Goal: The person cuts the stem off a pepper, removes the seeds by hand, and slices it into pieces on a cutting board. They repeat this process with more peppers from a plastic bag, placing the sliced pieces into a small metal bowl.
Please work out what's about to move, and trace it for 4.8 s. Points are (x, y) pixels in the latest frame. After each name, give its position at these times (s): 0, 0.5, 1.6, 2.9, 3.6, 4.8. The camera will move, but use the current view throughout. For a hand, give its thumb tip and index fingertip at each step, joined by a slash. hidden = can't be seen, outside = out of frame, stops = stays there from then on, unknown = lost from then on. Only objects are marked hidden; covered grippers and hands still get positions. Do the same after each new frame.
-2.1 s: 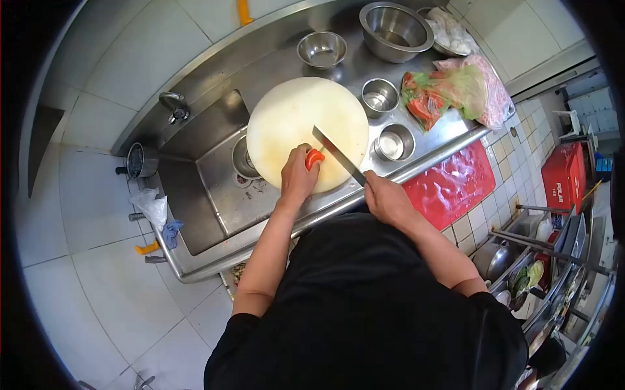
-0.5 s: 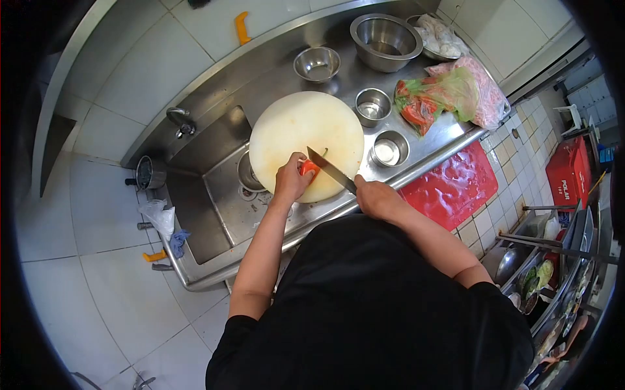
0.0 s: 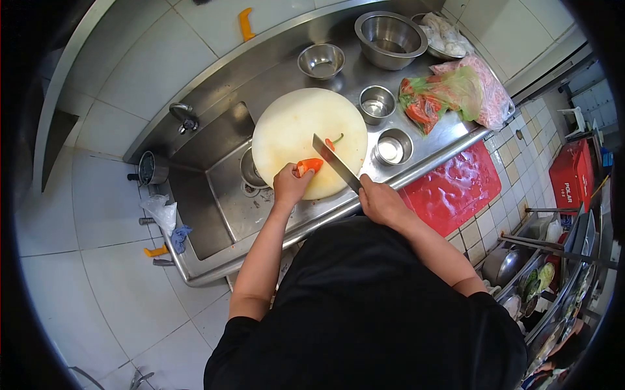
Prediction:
cleaver with wooden handle: (340, 167) (334, 167) (365, 146) (324, 127) stops
orange-red pepper: (310, 166) (310, 167) (289, 147) stops
pepper top with green stem: (333, 142) (333, 142) (322, 151) (291, 167) (280, 173) (261, 176)
left hand: (312, 172)/(301, 174) (313, 175)/(303, 179) (322, 162)/(324, 149) (298, 162)/(299, 158) (290, 165)/(296, 162) (279, 168)/(285, 163)
right hand: (363, 192)/(367, 186) (356, 192)/(360, 187) (381, 172)/(383, 164) (309, 172)/(308, 170) (315, 180)/(314, 179) (309, 175)/(310, 176)

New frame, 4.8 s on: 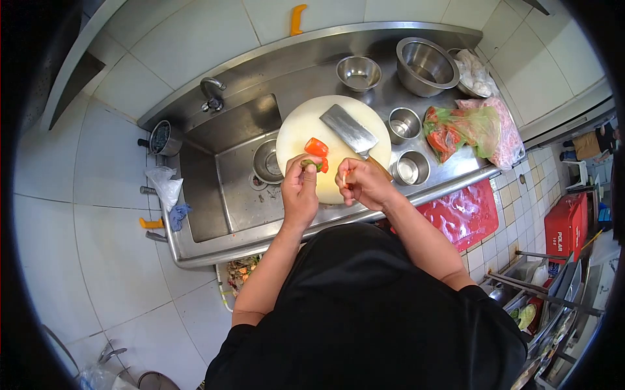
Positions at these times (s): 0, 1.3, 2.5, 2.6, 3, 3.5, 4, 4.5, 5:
cleaver with wooden handle: (353, 135) (353, 135) (379, 161) (391, 170) (380, 180) (386, 180) (332, 190) (376, 177) (334, 171)
orange-red pepper: (316, 147) (316, 147) (319, 146) (322, 145) (323, 156) (249, 174) (208, 206) (190, 225) (189, 223)
left hand: (313, 164)/(319, 161) (234, 274)/(225, 271) (312, 152)/(321, 137) (319, 158)/(323, 140) (326, 165)/(324, 148) (249, 179)/(243, 165) (208, 213)/(201, 198) (187, 229)/(181, 217) (185, 226)/(181, 215)
right hand: (339, 178)/(339, 179) (341, 174)/(339, 167) (390, 190)/(395, 185) (398, 198)/(401, 197) (396, 206)/(399, 204) (393, 195)/(392, 200) (340, 205)/(343, 209) (382, 190)/(383, 196) (345, 188)/(345, 190)

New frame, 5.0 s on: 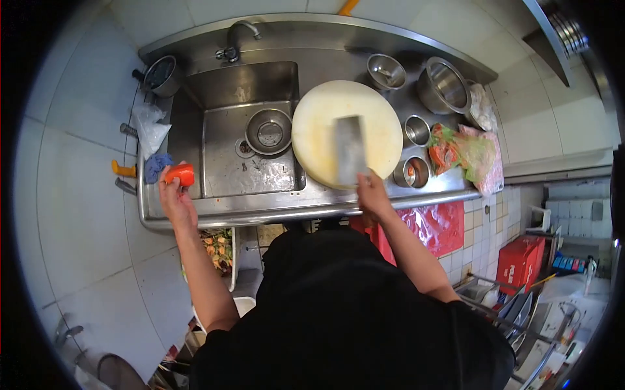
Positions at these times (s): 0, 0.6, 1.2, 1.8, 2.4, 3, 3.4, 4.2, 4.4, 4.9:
cleaver with wooden handle: (352, 156) (302, 130) (349, 154) (381, 170) (378, 168) (379, 175) (384, 172) (374, 173) (372, 168) (377, 172)
orange-red pepper: (180, 175) (203, 175) (273, 158) (344, 150) (344, 150) (343, 146) (346, 147) (348, 154) stops
left hand: (173, 178)/(169, 164) (202, 176)/(194, 162) (279, 165)/(268, 148) (346, 161)/(342, 143) (346, 160)/(339, 144) (348, 156)/(340, 141) (337, 146)/(328, 130) (343, 153)/(335, 147) (345, 154)/(337, 148) (347, 156)/(338, 149)
right hand: (357, 175)/(354, 177) (316, 147)/(319, 154) (365, 181)/(364, 166) (395, 200)/(398, 198) (395, 195)/(398, 193) (394, 201)/(397, 198) (396, 194)/(398, 195) (382, 189)/(384, 196) (380, 184)/(383, 189) (383, 188)/(387, 194)

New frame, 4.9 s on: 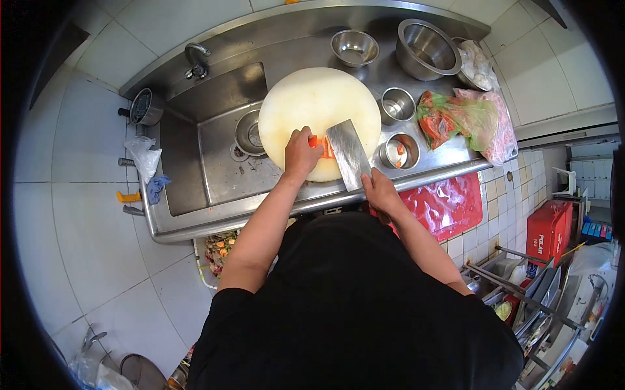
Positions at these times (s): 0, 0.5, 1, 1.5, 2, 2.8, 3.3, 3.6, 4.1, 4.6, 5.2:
cleaver with wooden handle: (352, 159) (346, 155) (346, 157) (358, 150) (360, 158) (377, 152) (381, 146) (383, 151) (354, 153) stops
orange-red pepper: (321, 145) (320, 146) (321, 146) (331, 146) (324, 146) (323, 143) (324, 142) (321, 130) (321, 142) (324, 142) (328, 144)
left hand: (320, 147)/(309, 141) (320, 148)/(311, 144) (320, 144)/(311, 138) (326, 148)/(319, 146) (319, 134)/(316, 137) (201, 247)/(194, 239) (320, 139)/(327, 129) (315, 133)/(308, 129) (316, 139)/(308, 143) (316, 144)/(313, 137) (325, 147)/(319, 142)
right hand: (363, 175)/(371, 180) (355, 170)/(360, 180) (355, 173)/(357, 183) (371, 169)/(377, 173) (377, 177)/(381, 180) (392, 171)/(394, 177) (392, 169)/(391, 173) (395, 174)/(393, 176) (368, 171)/(371, 170) (368, 170)/(370, 176) (368, 170)/(373, 175)

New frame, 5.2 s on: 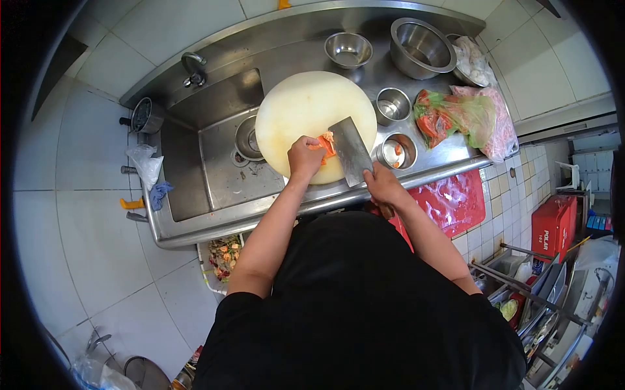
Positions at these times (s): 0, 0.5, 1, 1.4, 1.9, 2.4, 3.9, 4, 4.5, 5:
cleaver with wooden handle: (353, 156) (352, 156) (351, 153) (351, 162) (351, 166) (345, 155) (340, 109) stops
green plastic bag of peppers: (453, 117) (453, 117) (453, 117) (453, 117) (453, 117) (453, 117) (453, 117) (459, 115) (444, 119) (425, 129)
left hand: (322, 150)/(315, 145) (320, 152)/(313, 146) (318, 153)/(313, 146) (317, 153)/(313, 146) (315, 152)/(309, 144) (314, 152)/(307, 141) (203, 227)/(181, 226) (196, 228)/(175, 227) (302, 108)/(291, 90) (438, 121)/(434, 119)
right hand: (364, 172)/(370, 176) (362, 173)/(369, 177) (360, 168)/(366, 176) (361, 178)/(367, 183) (362, 181)/(364, 183) (355, 167)/(359, 177) (371, 129)/(372, 118) (436, 110)/(443, 104) (444, 124)/(445, 108) (448, 144)/(445, 135)

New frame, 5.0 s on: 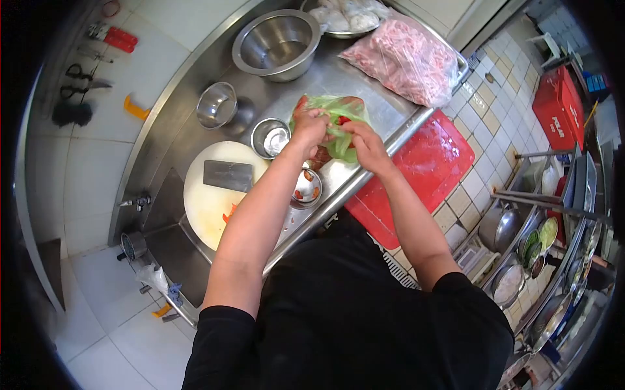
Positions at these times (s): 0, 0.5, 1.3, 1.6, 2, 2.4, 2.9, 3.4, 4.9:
cleaver with wooden handle: (233, 176) (233, 176) (233, 176) (233, 176) (233, 176) (233, 176) (233, 176) (234, 173) (247, 219)
orange-red pepper: (229, 214) (229, 214) (229, 214) (229, 214) (229, 214) (234, 216) (195, 184) (196, 189) (196, 189)
green plastic bag of peppers: (330, 128) (342, 129) (341, 119) (341, 117) (351, 114) (353, 109) stops
orange-red pepper: hidden (379, 117) hidden hidden hidden (453, 64) (293, 165) (222, 221) (243, 218)
pair of red peppers: hidden (352, 120) (385, 101) (397, 94) (414, 85) (403, 32) (217, 212) stops
left hand: (331, 117)/(329, 113) (335, 116)/(333, 106) (304, 140)/(299, 127) (266, 172)/(265, 161) (225, 226)/(218, 219) (240, 218)/(227, 209) (202, 189)/(195, 185) (219, 235)/(201, 221) (251, 224)/(239, 211)
right hand: (353, 136)/(345, 127) (365, 124)/(375, 112) (353, 106)/(358, 103) (354, 104)/(361, 97) (395, 89)/(393, 89) (425, 62)/(404, 34) (228, 232)/(218, 199) (264, 194)/(256, 178) (283, 248)/(280, 240)

